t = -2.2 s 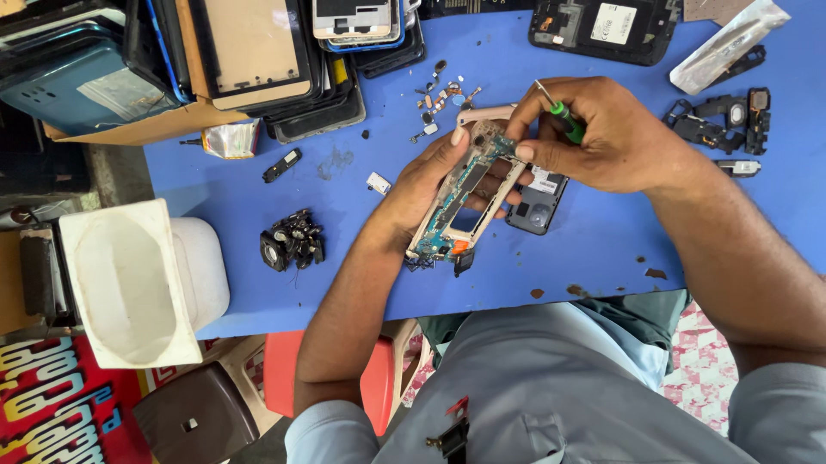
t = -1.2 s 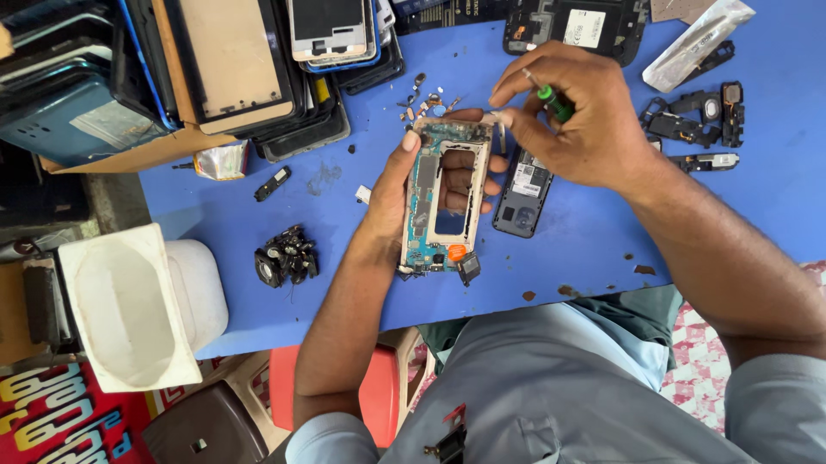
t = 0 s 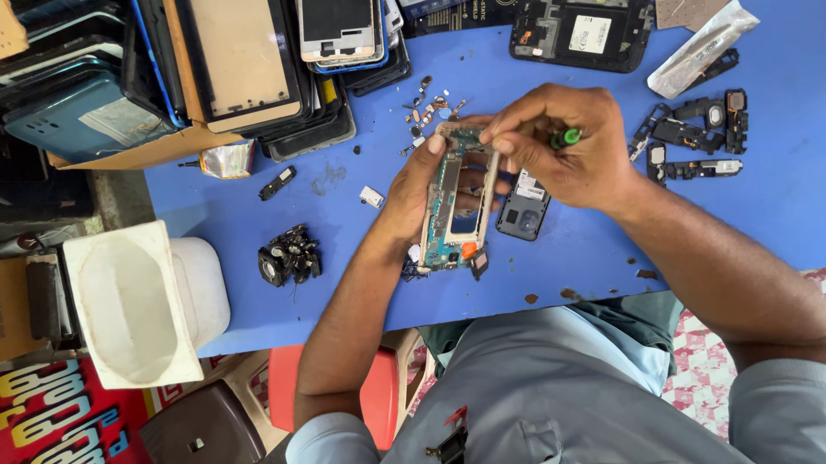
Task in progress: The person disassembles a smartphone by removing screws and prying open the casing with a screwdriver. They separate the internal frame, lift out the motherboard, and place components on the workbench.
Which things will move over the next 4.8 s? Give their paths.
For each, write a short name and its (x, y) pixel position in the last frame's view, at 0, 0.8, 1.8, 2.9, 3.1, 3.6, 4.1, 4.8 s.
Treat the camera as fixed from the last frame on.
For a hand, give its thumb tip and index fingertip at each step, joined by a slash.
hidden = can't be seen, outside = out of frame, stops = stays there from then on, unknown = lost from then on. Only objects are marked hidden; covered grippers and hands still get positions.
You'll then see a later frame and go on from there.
green-handled screwdriver: (565, 138) (532, 153) (523, 146) (529, 178) (537, 157) (544, 140) (589, 120) (569, 154)
gold smartphone inner frame: (458, 197) (450, 199) (455, 205) (454, 198) (462, 186) (465, 183) (452, 163) (429, 138)
teal phone motherboard: (444, 189) (433, 190) (445, 198) (448, 193) (453, 181) (454, 172) (471, 155) (461, 161)
left hand: (434, 133)/(492, 120) (421, 127)/(485, 119) (439, 143)/(487, 134) (439, 141)/(489, 135) (438, 140)/(499, 142) (432, 128)/(506, 137) (419, 121)/(490, 129) (391, 105)/(459, 103)
right hand: (498, 138)/(498, 130) (485, 152)/(490, 122) (496, 159)/(505, 143) (486, 157)/(491, 130) (497, 131)/(499, 107) (499, 124)/(498, 102) (523, 122)/(546, 109) (518, 143)/(549, 131)

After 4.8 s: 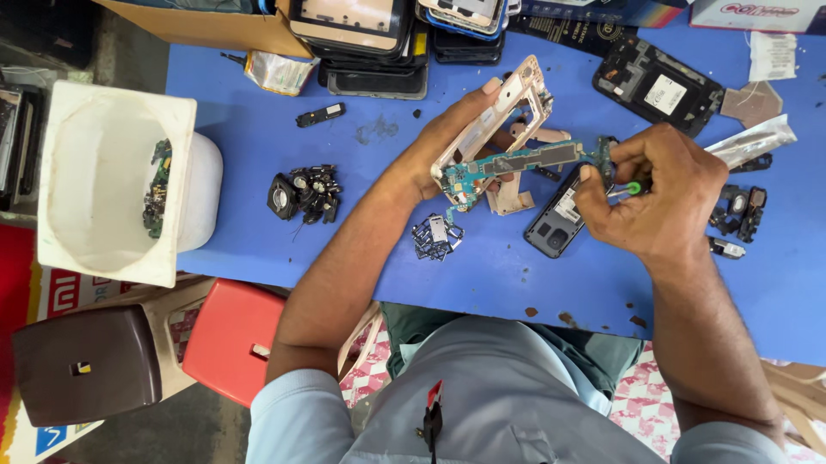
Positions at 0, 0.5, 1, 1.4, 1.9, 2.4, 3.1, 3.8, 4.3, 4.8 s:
green-handled screwdriver: (631, 188) (648, 182) (712, 130) (716, 134) (728, 131) (727, 130) (743, 127) (704, 141) (628, 159) (632, 162)
gold smartphone inner frame: (497, 129) (518, 201) (558, 168) (519, 166) (485, 160) (485, 157) (468, 149) (519, 168) (505, 174) (505, 174)
teal phone motherboard: (523, 161) (536, 156) (580, 110) (583, 97) (592, 112) (597, 110) (622, 100) (584, 124) (514, 131) (519, 166)
left hand: (487, 82)/(529, 108) (521, 185)/(554, 168) (516, 222)/(552, 143) (493, 189)/(544, 124) (446, 129)/(537, 136) (446, 121)/(536, 140) (500, 173)/(495, 73) (545, 220)/(548, 97) (494, 120)/(487, 114) (517, 139)/(518, 131)
right hand: (586, 163)/(620, 162) (612, 141)/(634, 125) (663, 113)/(677, 123) (651, 108)/(667, 117) (669, 99)/(684, 107) (676, 99)/(684, 105) (696, 91)/(710, 100) (664, 99)/(675, 107) (576, 152)/(589, 153) (570, 184)/(579, 157)

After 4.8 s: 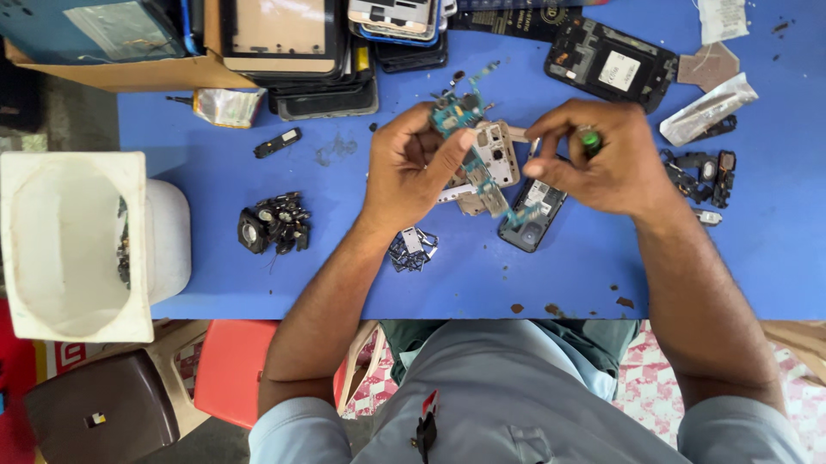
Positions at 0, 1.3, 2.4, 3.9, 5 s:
green-handled screwdriver: (590, 139) (550, 159) (587, 139) (639, 106) (637, 118)
teal phone motherboard: (475, 161) (485, 189) (436, 131) (486, 123) (486, 122)
left hand: (467, 135)/(469, 126) (487, 159)/(501, 148) (392, 105)/(385, 80) (449, 140)/(432, 97) (446, 138)/(433, 98)
right hand: (532, 170)/(537, 141) (516, 149)/(519, 128) (529, 157)/(521, 138) (580, 102)/(571, 110) (571, 121)/(577, 103)

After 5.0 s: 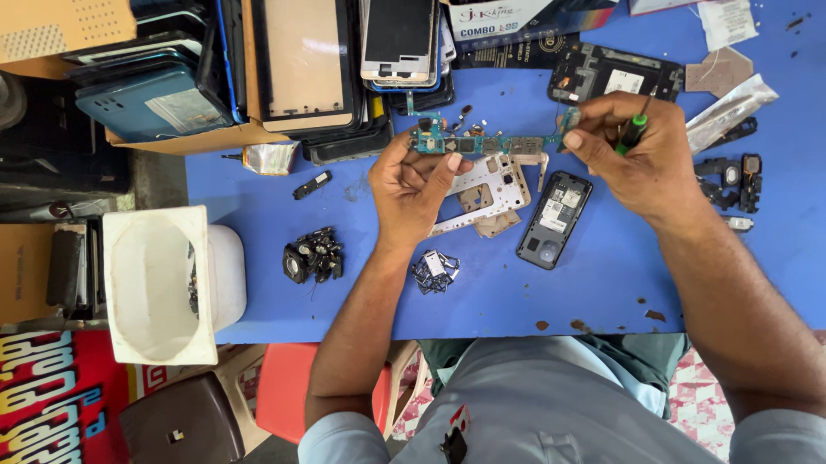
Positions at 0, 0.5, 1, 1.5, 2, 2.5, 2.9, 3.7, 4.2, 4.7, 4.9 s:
green-handled screwdriver: (635, 128) (632, 123) (636, 124) (627, 122) (617, 130) (617, 130) (616, 130) (623, 131) (524, 244) (532, 258) (565, 194)
teal phone motherboard: (490, 143) (488, 140) (489, 141) (489, 144) (486, 145) (485, 144) (485, 144) (483, 138) (449, 146) (453, 155) (476, 172)
left hand: (454, 160)/(441, 127) (453, 158)/(443, 139) (454, 156)/(447, 138) (452, 154)/(445, 124) (448, 151)/(445, 127) (447, 151)/(445, 126) (448, 150)/(447, 127) (446, 145)/(442, 121) (435, 139)/(409, 86) (442, 145)/(429, 99) (468, 162)/(463, 119)
right hand: (570, 136)/(576, 118) (563, 133)/(566, 120) (566, 135)/(569, 116) (558, 138)/(563, 96) (554, 149)/(554, 122) (554, 150)/(554, 123) (554, 150)/(555, 123) (557, 145)/(565, 131) (498, 212)/(502, 205) (491, 249)/(498, 220) (514, 178)/(523, 154)

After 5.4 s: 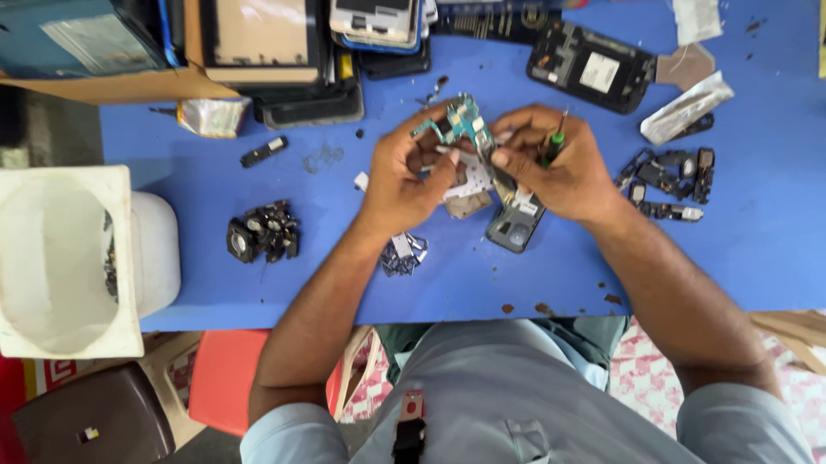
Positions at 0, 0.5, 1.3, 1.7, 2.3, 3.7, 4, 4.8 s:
green-handled screwdriver: (554, 143) (551, 145) (546, 148) (555, 144) (520, 171) (485, 171) (485, 163) (583, 96)
teal phone motherboard: (485, 148) (483, 151) (489, 168) (491, 160) (462, 165) (439, 160) (434, 160) (520, 94)
left hand: (458, 151)/(459, 99) (456, 138)/(438, 97) (456, 139)/(444, 109) (455, 140)/(440, 101) (436, 127)/(435, 109) (429, 120)/(420, 116) (407, 123)/(400, 109) (402, 145)/(409, 127)
right hand: (495, 155)/(492, 133) (494, 154)/(484, 124) (500, 177)/(474, 145) (510, 173)/(484, 141) (463, 201)/(462, 142) (434, 213)/(438, 139) (432, 203)/(440, 131) (501, 119)/(528, 73)

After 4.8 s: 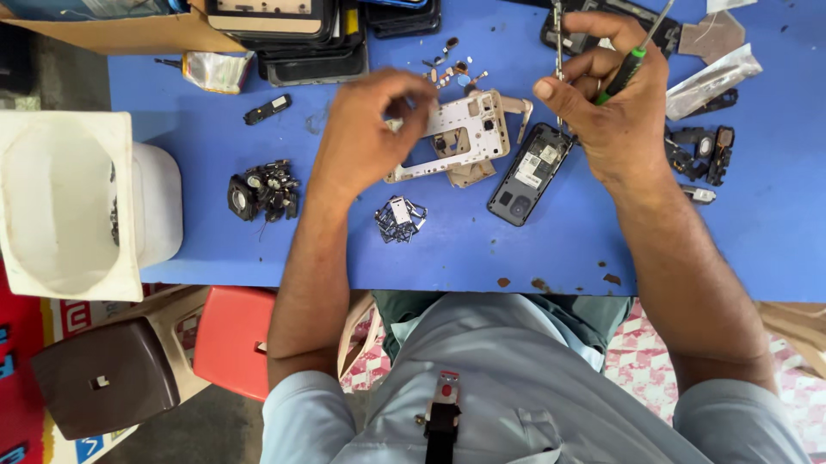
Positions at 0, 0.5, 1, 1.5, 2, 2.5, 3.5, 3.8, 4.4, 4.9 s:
green-handled screwdriver: (631, 62) (621, 72) (640, 65) (645, 54) (643, 55) (666, 61) (626, 79) (619, 74) (546, 116) (567, 122)
gold smartphone inner frame: (448, 135) (448, 135) (448, 135) (448, 135) (448, 135) (448, 135) (459, 119) (389, 90) (422, 89) (478, 151)
teal phone motherboard: (559, 58) (519, 77) (522, 69) (559, 66) (551, 91) (591, 88) (583, 95) (560, 68) stops
tiny silver phone component: (394, 125) (363, 184) (363, 184) (363, 184) (363, 184) (363, 184) (363, 184) (363, 184) hidden hidden
left hand: (425, 110)/(434, 91) (430, 133)/(431, 128) (178, 157)/(163, 147) (458, 450)/(491, 385) unknown
right hand: (536, 85)/(570, 34) (555, 78)/(585, 20) (557, 64)/(592, 1) (578, 77)/(600, 29) (545, 98)/(559, 58) (595, 114)/(608, 79) (604, 111)/(621, 78) (580, 101)/(597, 60) (526, 131)/(530, 93) (514, 123)/(533, 83)

